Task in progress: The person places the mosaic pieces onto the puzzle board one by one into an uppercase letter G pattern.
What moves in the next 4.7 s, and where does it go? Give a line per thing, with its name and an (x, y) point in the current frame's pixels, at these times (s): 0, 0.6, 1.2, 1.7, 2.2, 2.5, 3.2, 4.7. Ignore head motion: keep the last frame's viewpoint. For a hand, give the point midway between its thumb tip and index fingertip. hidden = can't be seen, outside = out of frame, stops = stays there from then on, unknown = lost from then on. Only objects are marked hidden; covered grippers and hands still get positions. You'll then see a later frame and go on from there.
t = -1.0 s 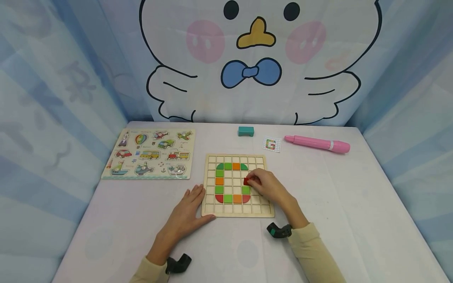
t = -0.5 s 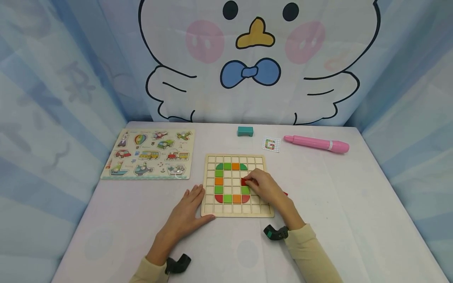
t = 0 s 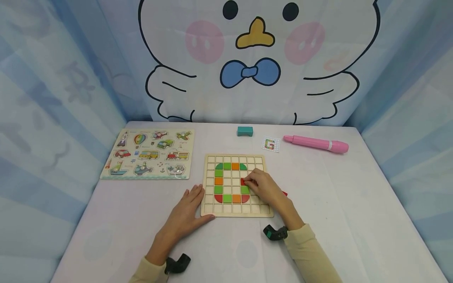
red square mosaic piece: (285, 193) (285, 193) (285, 193) (285, 193) (285, 193) (284, 192) (280, 184) (241, 180)
right hand: (246, 182) (250, 179) (266, 179) (276, 185) (282, 192) (282, 193) (278, 184) (243, 177)

